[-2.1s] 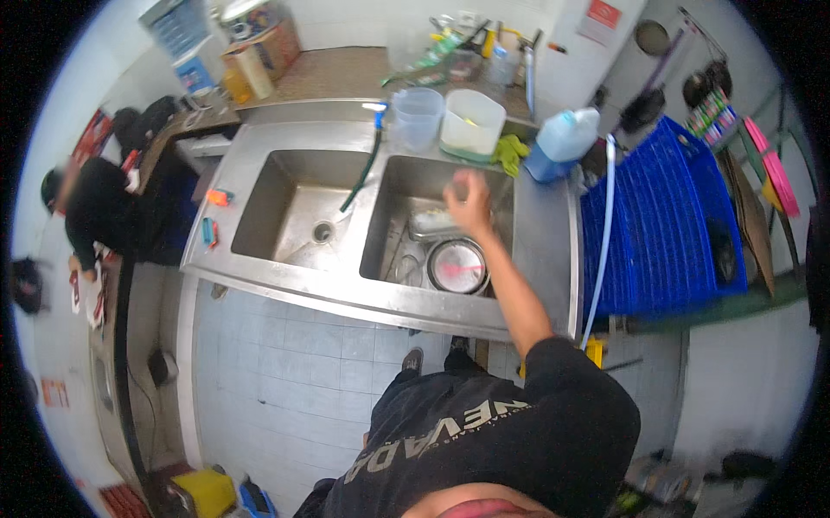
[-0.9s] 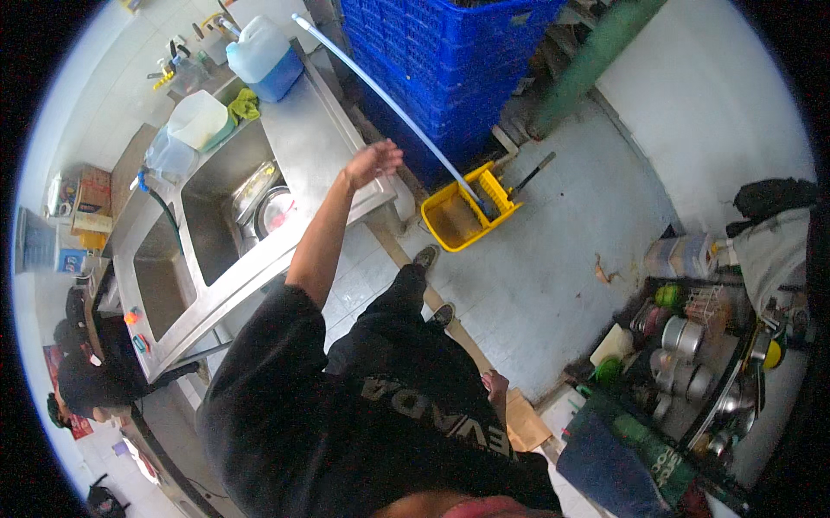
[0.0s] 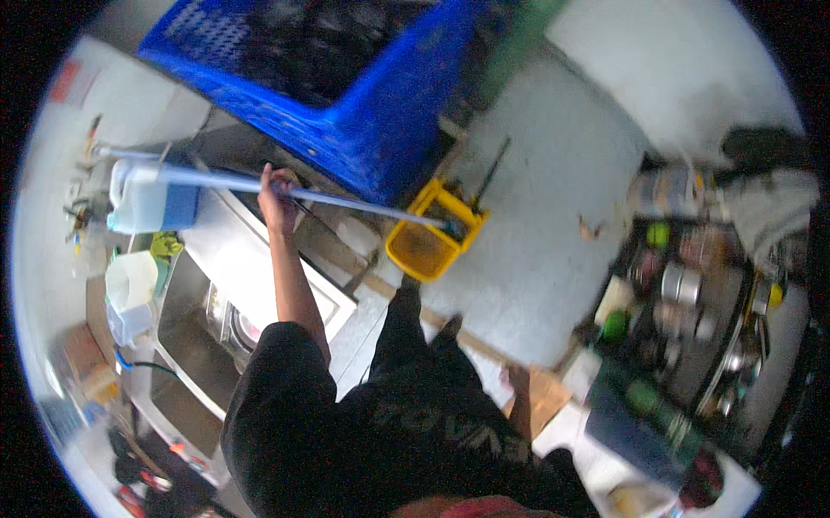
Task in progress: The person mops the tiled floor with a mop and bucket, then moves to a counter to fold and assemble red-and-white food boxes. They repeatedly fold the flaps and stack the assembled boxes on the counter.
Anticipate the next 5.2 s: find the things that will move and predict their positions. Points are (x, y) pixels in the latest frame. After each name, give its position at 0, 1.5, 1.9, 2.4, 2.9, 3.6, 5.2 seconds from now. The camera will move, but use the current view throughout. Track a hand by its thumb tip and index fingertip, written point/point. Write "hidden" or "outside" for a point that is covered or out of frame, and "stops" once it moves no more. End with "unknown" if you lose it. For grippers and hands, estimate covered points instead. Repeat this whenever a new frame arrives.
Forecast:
string mop with light blue handle: (335, 201) hidden (554, 114) (558, 117) (592, 124) (538, 161) (517, 140)
right hand: (501, 368)/(504, 370) (611, 266)/(613, 263) (598, 136)/(602, 124) (576, 123)/(569, 125) (597, 125)/(594, 122) (524, 168)/(525, 168) (519, 149)/(519, 147)

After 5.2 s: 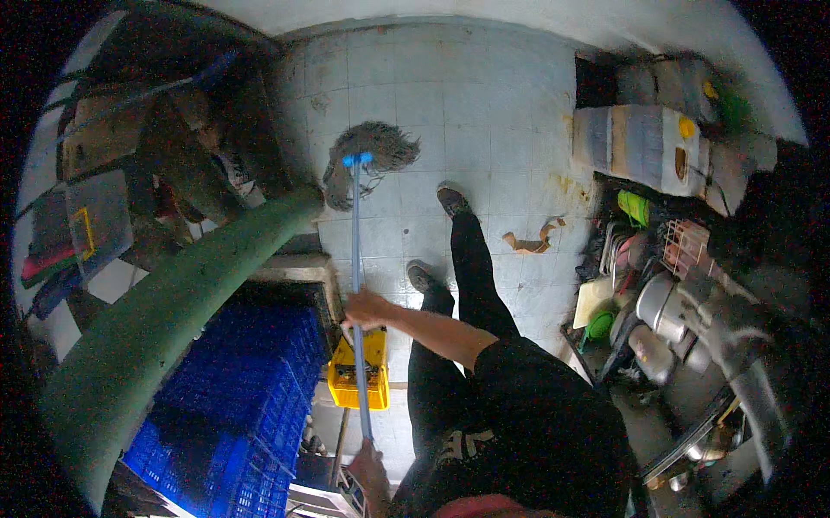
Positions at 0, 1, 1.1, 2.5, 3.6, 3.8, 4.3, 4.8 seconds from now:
string mop with light blue handle: (357, 285) (421, 202) (411, 198) (510, 225) (430, 350) (496, 311) (510, 296) (421, 423)
left hand: (372, 444)/(371, 445) (430, 319)/(444, 327) (423, 318)/(438, 324) (492, 332)/(490, 339) (435, 476)/(433, 478) (480, 423)/(475, 424) (488, 403)/(490, 407) (443, 508)/(446, 505)
right hand: (357, 325)/(356, 319) (410, 192)/(412, 187) (399, 190)/(401, 184) (491, 209)/(501, 210) (415, 376)/(422, 367) (478, 303)/(483, 298) (490, 277)/(491, 277) (417, 441)/(421, 429)

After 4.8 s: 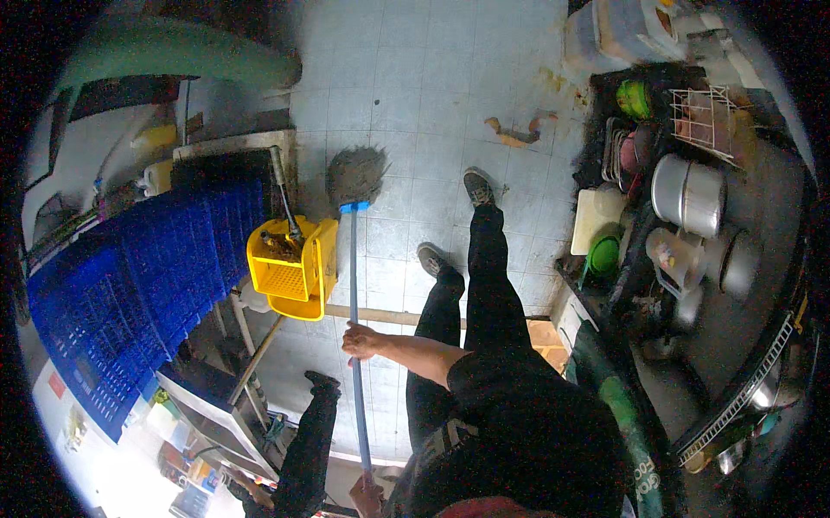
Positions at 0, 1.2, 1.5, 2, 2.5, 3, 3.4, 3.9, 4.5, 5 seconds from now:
string mop with light blue handle: (355, 330) (499, 279) (460, 352) (416, 295) (401, 273) (449, 395) (486, 329) (533, 296) (430, 414) (511, 375)
left hand: (364, 468)/(371, 467) (469, 404)/(470, 397) (487, 472)/(485, 468) (463, 410)/(478, 409) (439, 383)/(454, 381) (465, 493)/(470, 502) (465, 433)/(464, 446) (505, 394)/(503, 396) (437, 501)/(439, 506) (482, 454)/(472, 457)
right hand: (350, 365)/(357, 347) (483, 271)/(491, 267) (457, 370)/(461, 360) (414, 289)/(413, 277) (401, 264)/(397, 256) (448, 419)/(451, 412) (467, 323)/(472, 318) (520, 276)/(524, 270) (421, 427)/(430, 416) (496, 351)/(504, 347)

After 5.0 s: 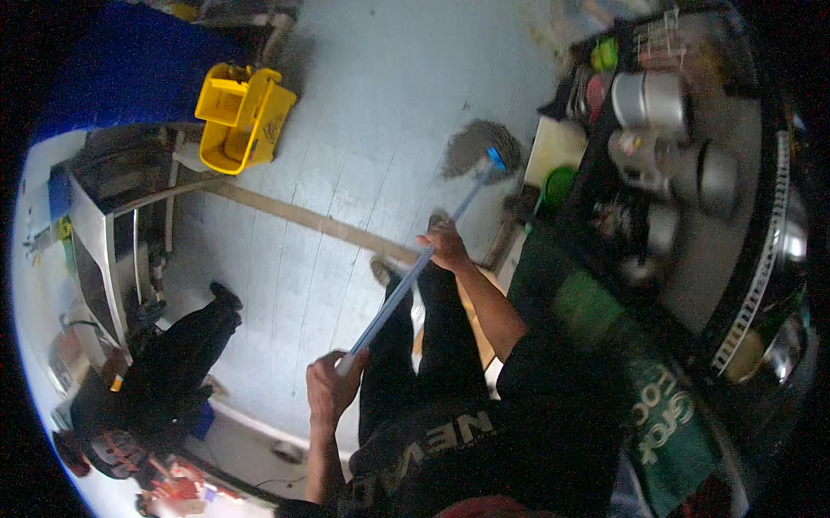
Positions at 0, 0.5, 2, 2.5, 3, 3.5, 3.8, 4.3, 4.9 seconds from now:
string mop with light blue handle: (429, 251) (511, 66) (161, 39) outside hidden hidden hidden hidden hidden
left hand: (365, 356)/(350, 366) (345, 318)/(332, 300) (359, 341)/(372, 342) (396, 324)/(409, 327) (391, 336)/(395, 336) (380, 347)/(393, 339) (388, 345)/(402, 331) (381, 418)/(389, 405) (354, 449)/(358, 437)
right hand: (416, 246)/(428, 248) (475, 65)/(489, 81) (130, 54)/(157, 43) (252, 82)/(261, 72) (286, 270)/(287, 266) (296, 385)/(292, 372) (299, 390)/(294, 374) (298, 409)/(296, 393) (282, 392)/(287, 381)

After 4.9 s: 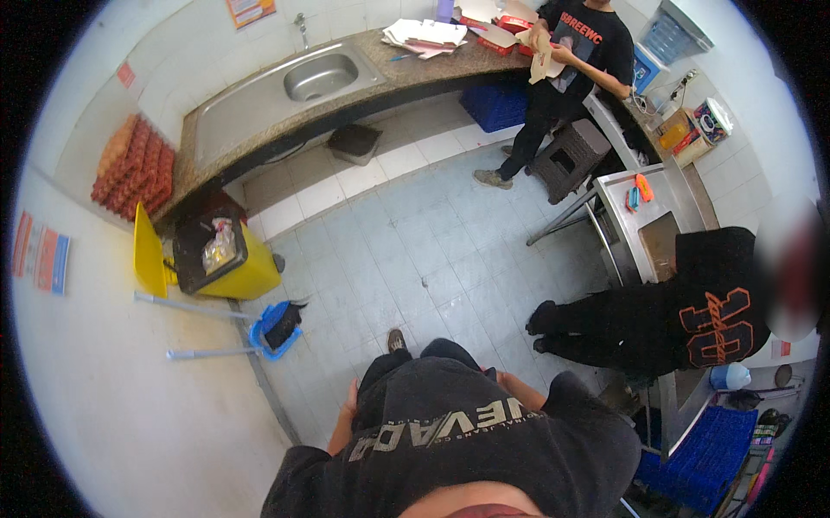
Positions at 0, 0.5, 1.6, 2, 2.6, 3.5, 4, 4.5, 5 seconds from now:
red-and-white cardboard food box: hidden hidden (421, 65) (434, 34) (430, 65) (410, 44) (420, 41) (434, 66) (442, 114)
left hand: (362, 381)/(371, 393) (339, 232)/(338, 240) (431, 77)/(428, 71) (438, 71)/(436, 68) (431, 65)/(428, 62) (412, 50)/(412, 53) (417, 48)/(423, 50) (435, 70)/(443, 70) (437, 106)/(440, 107)
right hand: (478, 371)/(481, 386) (445, 286)/(447, 300) (439, 66)/(437, 62) (446, 34)/(442, 34) (433, 59)/(436, 64) (434, 54)/(436, 50) (427, 38)/(432, 36) (447, 74)/(452, 71) (453, 129)/(453, 131)

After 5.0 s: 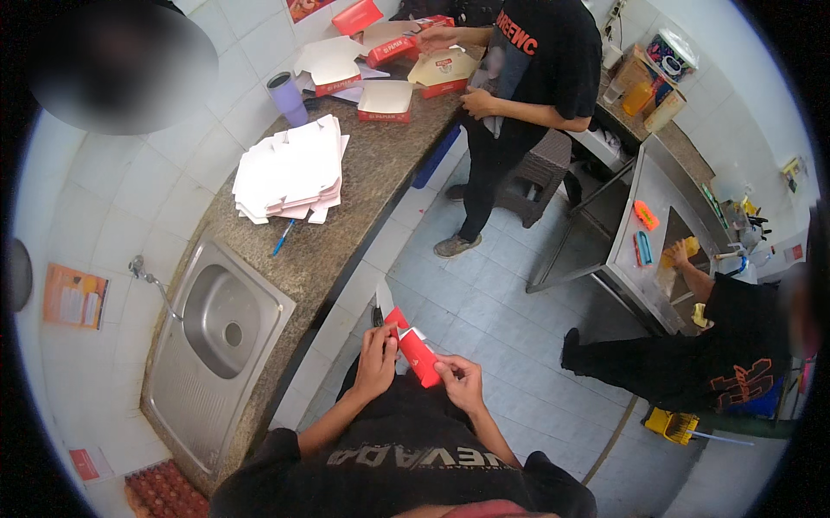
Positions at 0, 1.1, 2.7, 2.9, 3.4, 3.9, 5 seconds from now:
red-and-white cardboard food box: (407, 342) (368, 366) (393, 342) (391, 328) (374, 388) (372, 388) (360, 380)
left hand: (395, 339)/(396, 326) (361, 369)/(352, 360) (328, 332)/(362, 331) (319, 324)/(351, 317) (345, 395)/(350, 385) (355, 392)/(361, 385) (331, 375)/(340, 347)
right hand: (436, 361)/(434, 356) (389, 375)/(388, 371) (454, 353)/(439, 338) (438, 344)/(423, 343) (388, 421)/(384, 420) (387, 392)/(407, 390) (371, 405)/(388, 398)

